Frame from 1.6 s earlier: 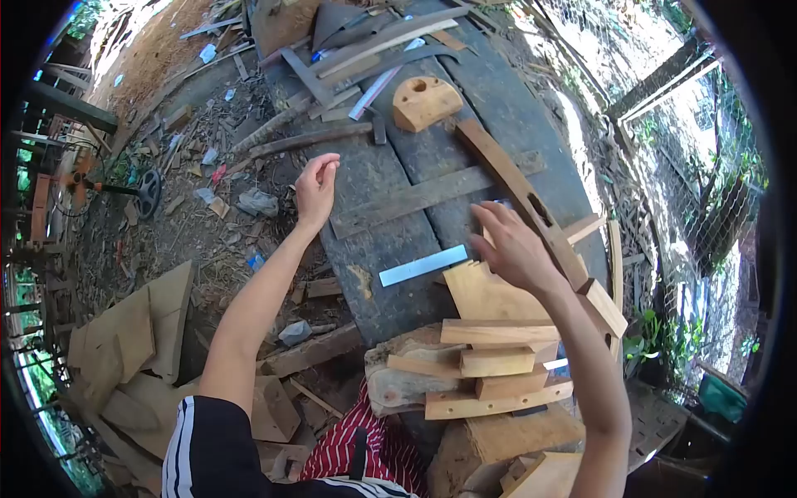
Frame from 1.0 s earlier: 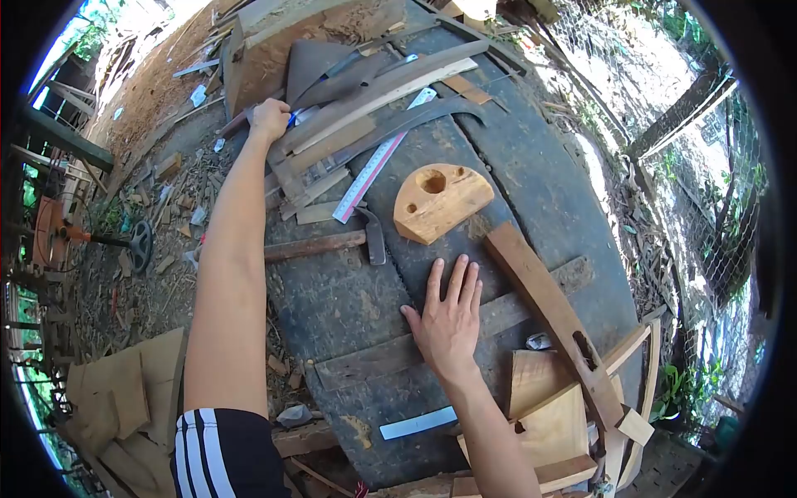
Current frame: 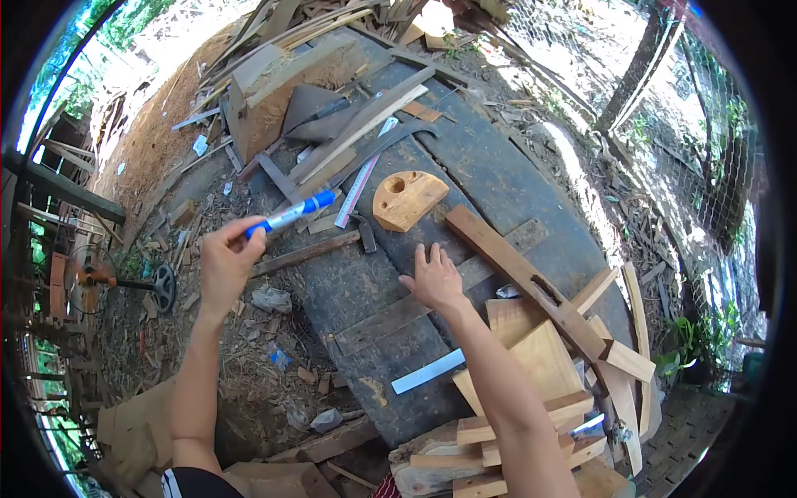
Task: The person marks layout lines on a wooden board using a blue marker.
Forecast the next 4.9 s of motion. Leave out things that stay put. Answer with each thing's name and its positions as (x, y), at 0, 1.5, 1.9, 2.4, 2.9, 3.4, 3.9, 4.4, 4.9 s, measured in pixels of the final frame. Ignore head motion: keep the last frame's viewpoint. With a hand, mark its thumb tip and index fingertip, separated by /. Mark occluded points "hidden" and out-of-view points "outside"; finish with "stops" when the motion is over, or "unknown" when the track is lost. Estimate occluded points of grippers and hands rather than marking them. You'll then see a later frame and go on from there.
square wooden board: (600, 481) outside outside outside outside outside outside outside outside
left hand: (260, 233)/(261, 222) outside outside outside outside outside outside outside outside

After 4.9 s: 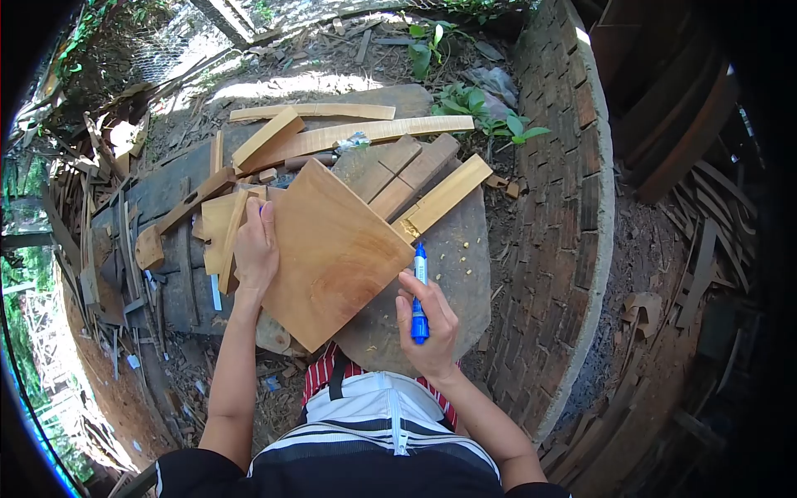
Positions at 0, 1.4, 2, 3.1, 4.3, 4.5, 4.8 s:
blue marker: (420, 293) (428, 291) (469, 244) (468, 203) (421, 156) stops
square wooden board: (331, 253) (323, 244) (353, 235) (361, 230) stops
left hand: (266, 204)/(266, 210) (270, 183)/(269, 190) (300, 176)/(291, 186) (303, 175)/(297, 188) stops
right hand: (401, 302)/(406, 277) (399, 303)/(421, 265) (450, 253)/(460, 222) (458, 208)/(458, 185) (410, 149)/(404, 149) stops

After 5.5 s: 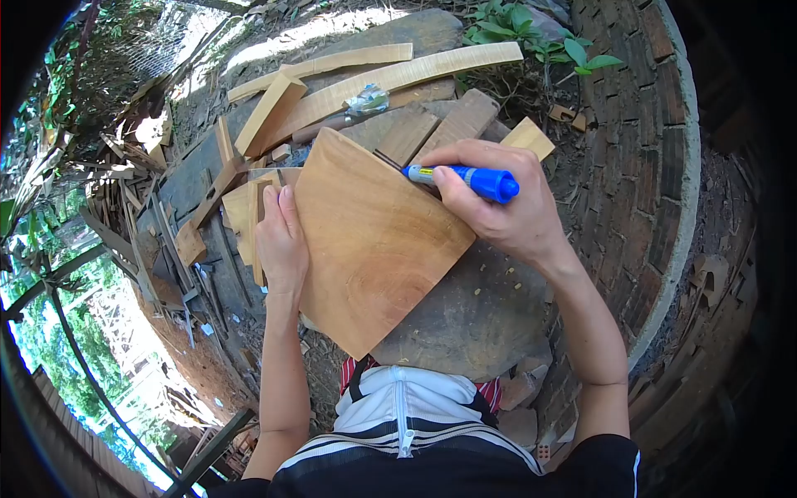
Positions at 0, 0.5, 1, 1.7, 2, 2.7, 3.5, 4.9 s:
blue marker: (463, 181) (507, 191) (459, 172) (521, 205) (559, 270) (334, 458) (333, 359) (231, 270)
square wooden board: (376, 242) (375, 241) (374, 241) (376, 241) (371, 251) (348, 259) (348, 259) (500, 313)
grey-brown curved wooden strip: (407, 134) (407, 134) (407, 134) (407, 134) (407, 134) (407, 134) (407, 134) (370, 201)
left hand: (285, 189)/(286, 195) (285, 188)/(286, 194) (286, 188)/(287, 192) (284, 189)/(285, 195) (284, 193)/(289, 196) (234, 407)/(294, 384) (296, 358)/(320, 371) (310, 295)/(296, 275)
right hand: (439, 176)/(437, 169) (489, 184)/(477, 186) (441, 165)/(429, 160) (505, 197)/(494, 196) (556, 253)/(534, 236) (352, 455)/(347, 428) (314, 408)/(316, 389) (533, 373)/(542, 345)

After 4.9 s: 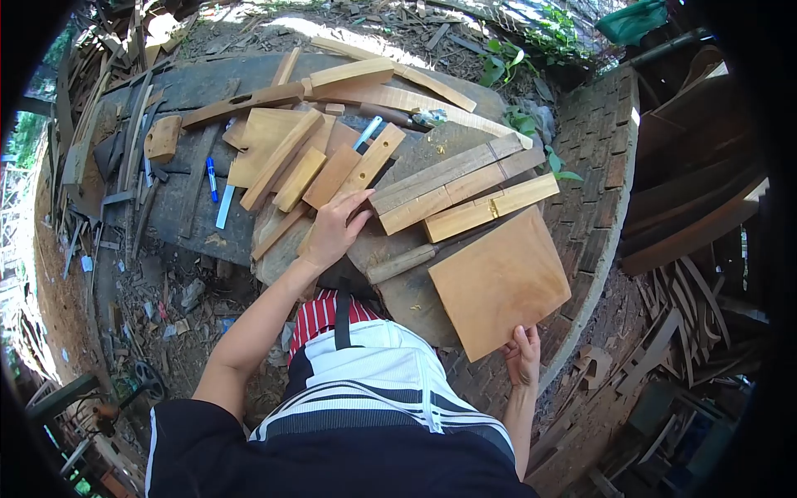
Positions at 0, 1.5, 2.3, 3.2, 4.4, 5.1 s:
square wooden board: (501, 281) (489, 279) (488, 277) (488, 278) (521, 310) (517, 294)
grey-brown curved wooden strip: (446, 172) (454, 168) (424, 166) (424, 166) (366, 191) (438, 172)
brown curved wooden strip: (461, 189) (467, 189) (440, 194) (436, 191) (377, 198) (432, 190)
left hand: (368, 214)/(372, 190) (392, 233)/(407, 170) (374, 196)/(379, 202) (385, 232)/(381, 163) (360, 222)/(343, 186) (376, 223)/(358, 166)
right hand: (521, 328)/(522, 314) (520, 308)/(516, 314) (521, 305)/(519, 300) (523, 304)/(520, 297) (545, 342)/(542, 329) (522, 298)/(529, 301)

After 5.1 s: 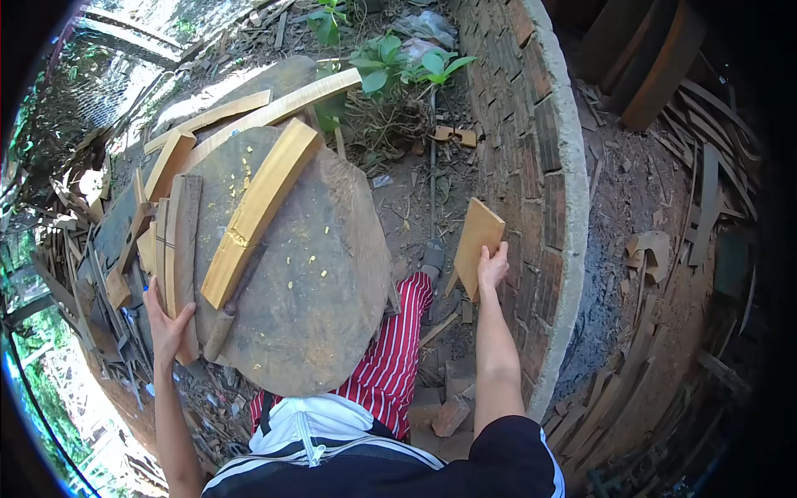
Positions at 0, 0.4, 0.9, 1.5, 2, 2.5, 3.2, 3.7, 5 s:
square wooden board: (478, 245) (479, 225) (451, 217) (464, 221) (466, 212) (449, 226) (402, 192) (178, 342) (246, 268)
grey-brown curved wooden strip: (163, 255) (166, 245) (168, 251) (168, 255) hidden hidden (159, 283) (156, 275) (124, 337)
brown curved wooden strip: (184, 264) (188, 254) (190, 258) (187, 259) hidden hidden (172, 300) (171, 284) (171, 284)
yellow notched wooden strip: (258, 212) (258, 212) (258, 212) (258, 212) (258, 212) (258, 212) (258, 212) (237, 235) hidden
left hand: (191, 307)/(154, 274) (191, 306)/(152, 274) (192, 306)/(153, 276) (192, 305)/(153, 274) (169, 319)/(138, 293) (166, 332)/(141, 307) (173, 311)/(163, 281) (156, 383)/(164, 361) (168, 322)/(176, 308)
right hand: (484, 248)/(497, 247) (479, 250)/(477, 244) (466, 238)/(473, 234) (469, 267)/(472, 259) (470, 230)/(473, 222) (461, 219)/(464, 222) (504, 361)/(505, 296) (176, 279)/(185, 246) (220, 364)/(228, 293)

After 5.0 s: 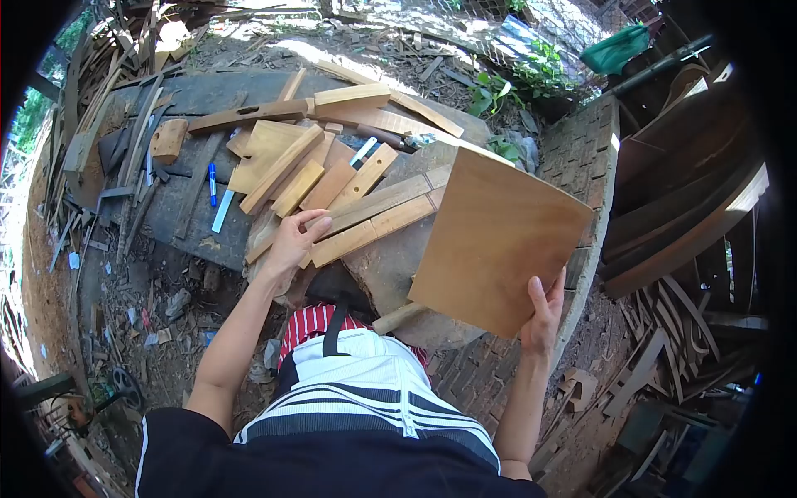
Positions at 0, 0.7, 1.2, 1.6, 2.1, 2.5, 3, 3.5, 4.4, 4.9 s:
square wooden board: (501, 242) (484, 266) (446, 225) (449, 210) (443, 198) (476, 204) (451, 232) (415, 208) (413, 215) (352, 181)
grey-brown curved wooden strip: (380, 203) (410, 132) stops
brown curved wooden strip: (377, 227) (418, 207) (374, 286) (367, 291) (357, 285) (363, 244) (346, 264) (337, 263) stops
left hand: (329, 221)/(328, 214) (407, 225)/(397, 204) (374, 280)/(390, 249) (345, 304)/(369, 269) (323, 299)/(347, 265) (367, 244)/(376, 226) (383, 238)/(390, 223) (381, 179)/(380, 172) (379, 188)/(375, 177) (383, 172)/(437, 192)
right hand: (535, 279)/(549, 252) (529, 280)/(528, 262) (495, 218)/(486, 214) (481, 238)/(487, 224) (453, 234)/(452, 220) (520, 242)/(520, 226) (515, 238)/(506, 221) (464, 192)/(454, 192) (458, 208)/(473, 191) (472, 179)/(470, 165)

